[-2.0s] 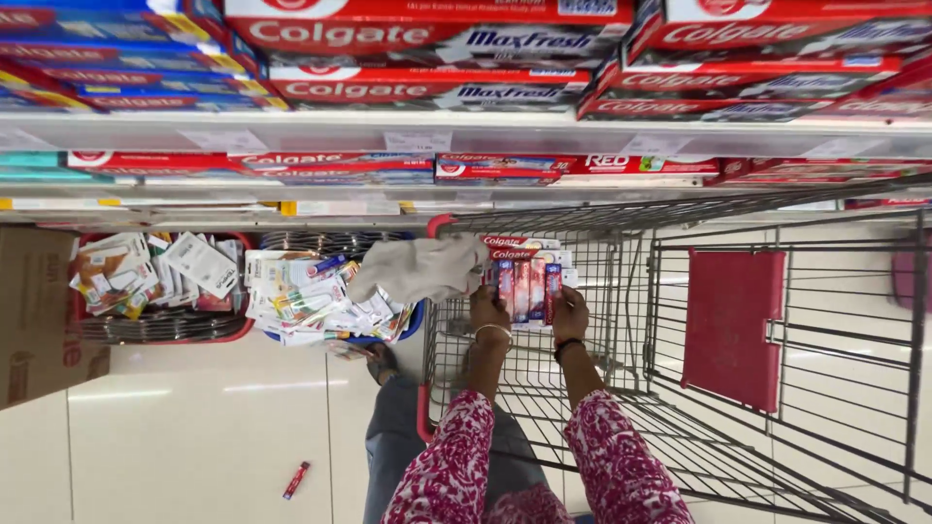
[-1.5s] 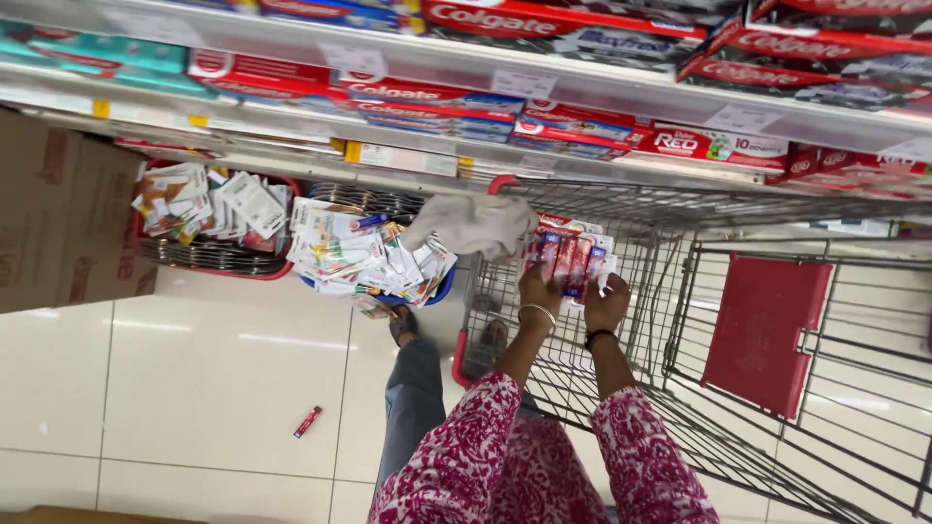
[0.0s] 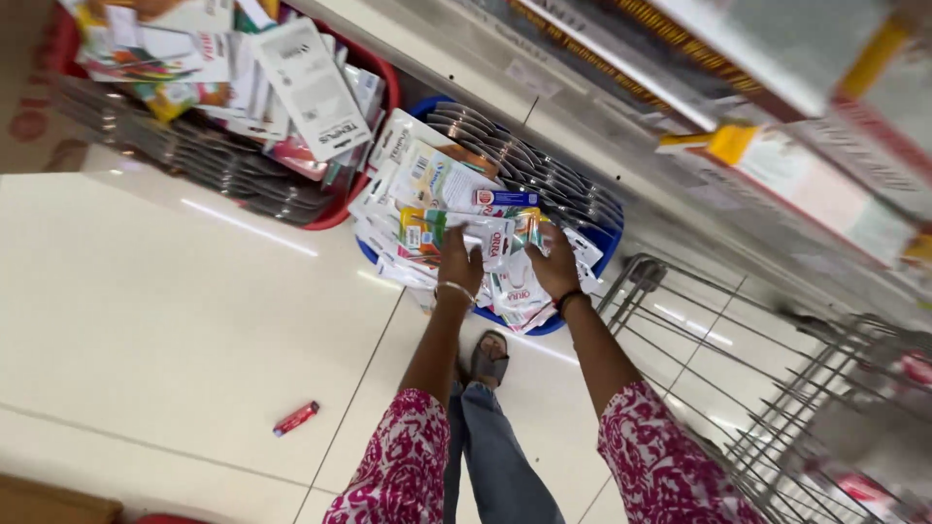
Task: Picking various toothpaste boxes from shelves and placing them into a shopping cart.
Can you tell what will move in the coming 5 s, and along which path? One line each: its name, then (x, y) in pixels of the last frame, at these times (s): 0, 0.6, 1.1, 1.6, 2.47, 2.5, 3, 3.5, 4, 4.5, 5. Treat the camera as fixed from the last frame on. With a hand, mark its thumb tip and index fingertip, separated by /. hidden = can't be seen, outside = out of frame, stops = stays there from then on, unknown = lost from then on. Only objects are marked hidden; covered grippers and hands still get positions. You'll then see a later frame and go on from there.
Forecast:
small red and blue toothpaste box: (507, 198) (522, 199) (572, 288) (816, 482) (787, 393) (794, 395) stops
small red toothpaste box: (296, 418) (296, 418) (296, 418) (296, 418) (296, 418) (296, 418) (296, 418) (296, 418) (296, 418) (380, 501) outside
left hand: (475, 248)/(468, 227) (488, 210)/(495, 190) (524, 314)/(535, 316) outside (842, 485)/(842, 465) (856, 493)/(856, 474) outside outside outside/(333, 518) outside outside
right hand: (527, 243)/(536, 228) (541, 220)/(552, 203) (604, 313)/(616, 300) outside (856, 471)/(855, 462) (871, 480)/(869, 469) outside outside (380, 516)/(371, 495) (382, 516)/(377, 500) outside

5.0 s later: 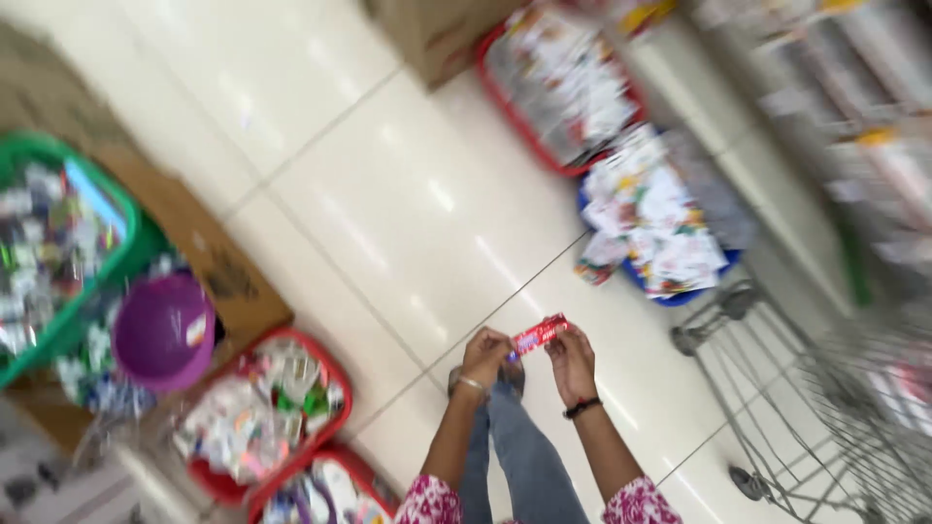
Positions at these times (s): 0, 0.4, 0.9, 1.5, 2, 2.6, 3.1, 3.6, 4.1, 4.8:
small red toothpaste box: (536, 336) (664, 390) (929, 487) (911, 385) (923, 378) hidden hidden hidden hidden hidden
left hand: (510, 341)/(506, 339) (642, 410)/(651, 377) (897, 491)/(894, 458) (879, 392)/(900, 378) (881, 383)/(900, 368) outside unknown
right hand: (563, 329)/(561, 320) (682, 409)/(677, 389) outside (890, 402)/(891, 396) (907, 396)/(917, 391) outside unknown

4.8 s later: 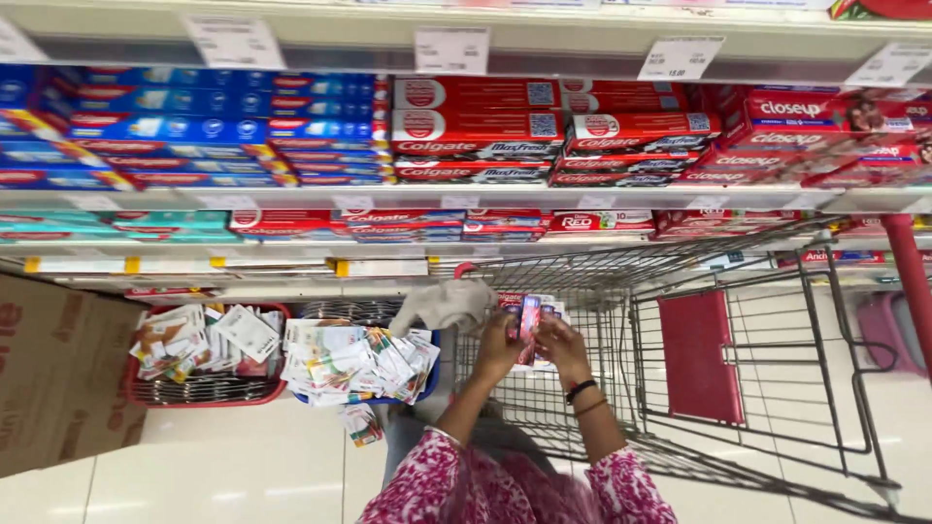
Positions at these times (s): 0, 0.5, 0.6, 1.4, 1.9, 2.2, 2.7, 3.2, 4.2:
small red and blue toothpaste box: (529, 327) (514, 318) (513, 317) hidden hidden hidden hidden hidden hidden
small red and blue toothpaste box: outside outside outside outside outside outside (339, 223) (505, 342) (502, 322)
left hand: (528, 336)/(515, 321) (503, 333)/(501, 316) (501, 335)/(502, 315) (395, 277)/(378, 253) outside outside (329, 254)/(314, 207) (504, 359)/(500, 346) (487, 332)/(490, 318)
right hand: (536, 330)/(538, 313) (522, 327)/(532, 313) (525, 325)/(531, 312) (454, 251)/(451, 243) outside outside (380, 208)/(386, 180) (515, 350)/(515, 341) (525, 308)/(527, 296)

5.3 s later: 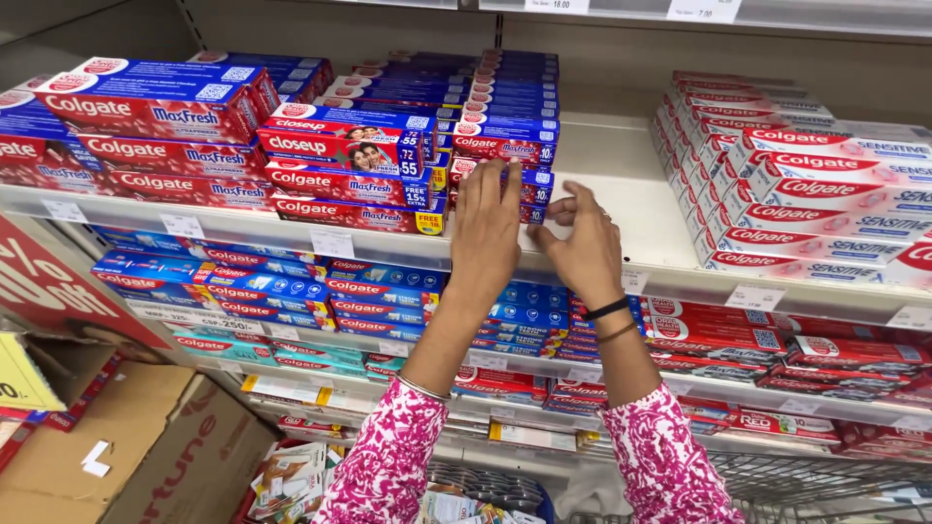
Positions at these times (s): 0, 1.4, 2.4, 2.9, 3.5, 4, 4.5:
small red and blue toothpaste box: (502, 180) outside outside hidden hidden hidden hidden
small red and blue toothpaste box: (510, 210) outside outside hidden hidden hidden hidden
small red and blue toothpaste box: (504, 143) (504, 143) (504, 143) (504, 143) (504, 143) (479, 124) (570, 256)
small red and blue toothpaste box: hidden hidden hidden hidden (503, 162) (506, 158) (628, 280)
left hand: (502, 217)/(511, 160) outside outside/(643, 510) (649, 440)/(661, 432) (486, 165)/(495, 107) (490, 158)/(497, 120) (560, 281)/(531, 248)
right hand: (533, 229)/(565, 185) outside outside (694, 430)/(686, 418) (523, 183)/(539, 151) (500, 191)/(535, 156) (660, 245)/(666, 224)

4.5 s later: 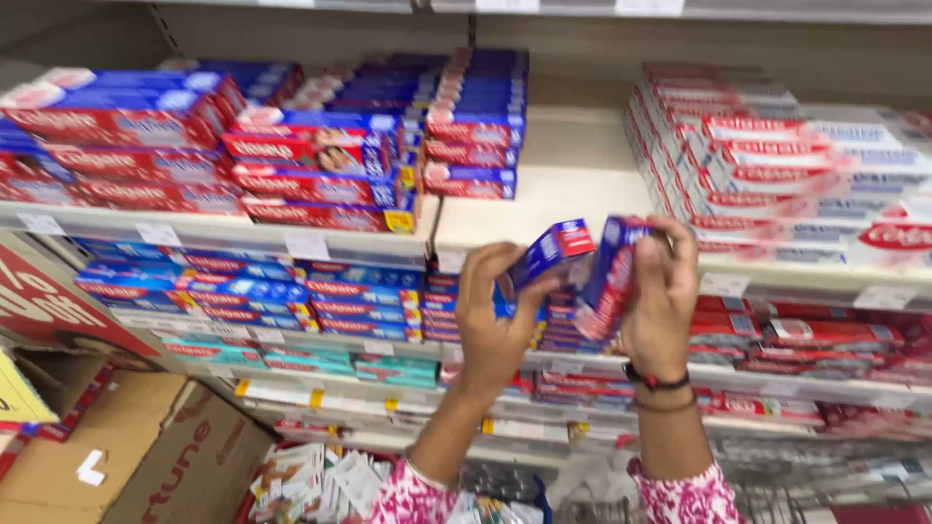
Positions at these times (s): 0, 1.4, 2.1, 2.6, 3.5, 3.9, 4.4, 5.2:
small red and blue toothpaste box: (546, 258) (646, 503) hidden hidden hidden hidden hidden hidden
small red and blue toothpaste box: (612, 277) (668, 512) hidden hidden hidden hidden hidden hidden
small red and blue toothpaste box: (475, 131) (475, 131) (475, 131) (475, 131) (504, 134) (591, 383) outside (615, 502)
small red and blue toothpaste box: (472, 154) (472, 154) (472, 154) (472, 154) (537, 157) (636, 375) outside (666, 521)
left hand: (548, 281)/(518, 250) (642, 512)/(634, 496) (593, 378)/(600, 371) (454, 144)/(456, 101) (503, 168)/(482, 129) (597, 397)/(585, 368) outside (614, 508)/(606, 499)
right hand: (644, 242)/(650, 221) (669, 513)/(670, 512) (659, 362)/(660, 346) (487, 164)/(499, 140) (574, 129)/(581, 115) (647, 333)/(642, 334) outside (673, 512)/(674, 512)

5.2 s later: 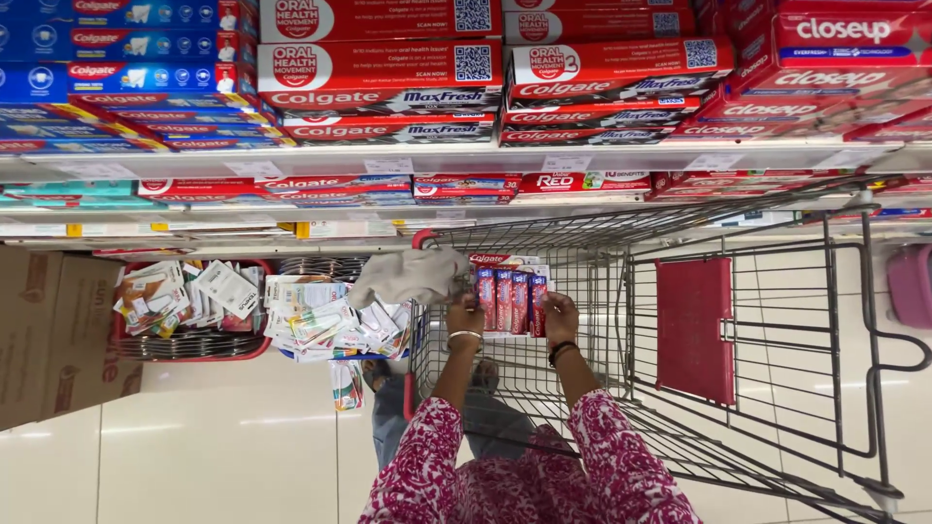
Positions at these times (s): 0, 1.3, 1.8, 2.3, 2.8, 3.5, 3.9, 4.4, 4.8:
small red and blue toothpaste box: hidden hidden hidden outside outside outside outside (362, 303) (479, 315)
small red and blue toothpaste box: hidden hidden hidden outside outside outside outside (418, 317) (550, 326)
left hand: (484, 305)/(477, 297) (477, 310)/(468, 295) (481, 312)/(481, 301) (111, 264)/(122, 242) outside outside outside (360, 311)/(363, 277) (478, 321)/(475, 309)
right hand: (544, 295)/(546, 295) (541, 291)/(546, 294) (542, 296)/(554, 287) (331, 205)/(339, 179) outside outside outside (430, 250)/(420, 257) (558, 303)/(548, 303)

